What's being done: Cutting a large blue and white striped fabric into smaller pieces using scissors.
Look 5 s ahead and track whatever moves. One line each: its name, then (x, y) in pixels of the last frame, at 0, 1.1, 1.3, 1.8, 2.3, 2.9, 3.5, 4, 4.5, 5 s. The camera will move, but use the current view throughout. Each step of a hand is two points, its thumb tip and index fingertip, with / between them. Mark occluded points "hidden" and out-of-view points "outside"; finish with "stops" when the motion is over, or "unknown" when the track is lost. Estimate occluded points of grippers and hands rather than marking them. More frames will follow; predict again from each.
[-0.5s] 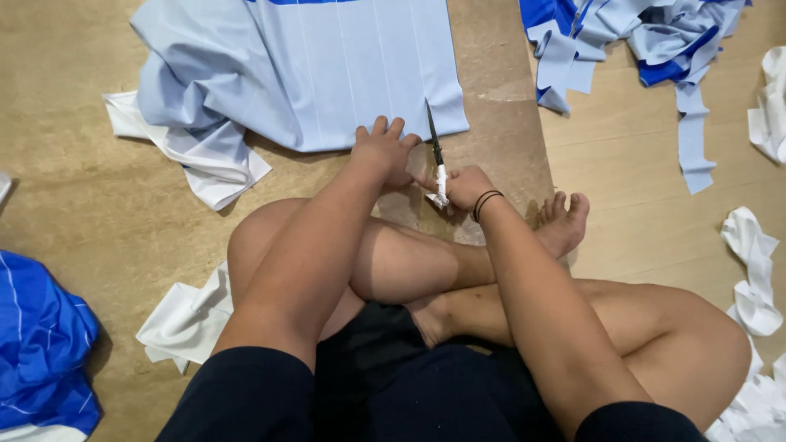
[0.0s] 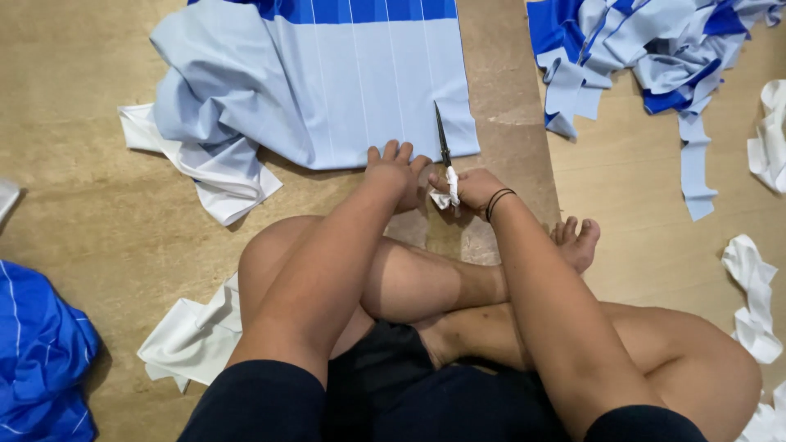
scissors with white handles: (448, 166) (433, 112) (429, 88) (425, 85) (419, 74) (415, 39) (411, 19) (409, 18) (445, 117) (464, 181)
large blue striped fabric: (325, 86) (313, 86) (308, 85) (302, 87) (302, 91) (298, 93) (293, 99) (296, 105) (287, 90) (294, 89)
left hand: (417, 200)/(426, 158) (412, 208)/(416, 158) (413, 206)/(414, 159) (411, 208)/(414, 166) (413, 215)/(412, 175) (413, 209)/(411, 181) (412, 213)/(411, 180) (410, 222)/(413, 186) (420, 214)/(411, 176) (428, 206)/(412, 170)
right hand: (428, 176)/(441, 194) (408, 118)/(431, 139) (404, 92)/(423, 122) (399, 83)/(424, 110) (390, 76)/(414, 99) (387, 41)/(410, 73) (387, 25)/(407, 50) (379, 19)/(406, 45) (419, 122)/(441, 144) (464, 215)/(481, 207)

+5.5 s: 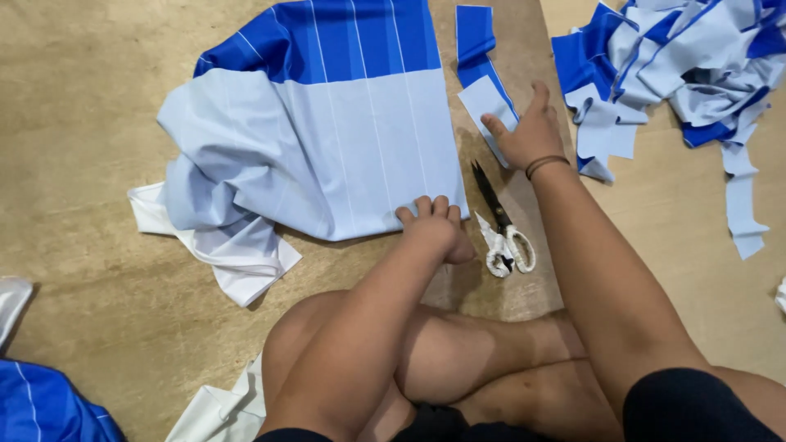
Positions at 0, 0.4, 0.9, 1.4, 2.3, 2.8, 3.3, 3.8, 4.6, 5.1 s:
large blue striped fabric: (322, 133) (320, 131) (307, 128) (318, 131) (346, 125) (419, 154) (435, 33) (386, 85) (400, 59) (386, 86)
narrow two-tone blue fabric strip: (483, 92) (499, 94) (576, 60) stops
left hand: (461, 253)/(449, 213) (453, 249)/(448, 217) (469, 254)/(446, 209) (453, 260)/(447, 209) (421, 168)/(441, 177) (316, 180)/(319, 146) outside (327, 163)/(327, 166) (437, 184)/(409, 158) (357, 148)/(360, 170)
right hand: (484, 123)/(538, 84) (509, 78)/(504, 67) (559, 133)/(570, 123) (447, 214)/(466, 222) (471, 183)/(467, 176) (693, 147)/(694, 135) outside (525, 141)/(525, 135) (485, 171)/(507, 150) (505, 120)/(521, 134)

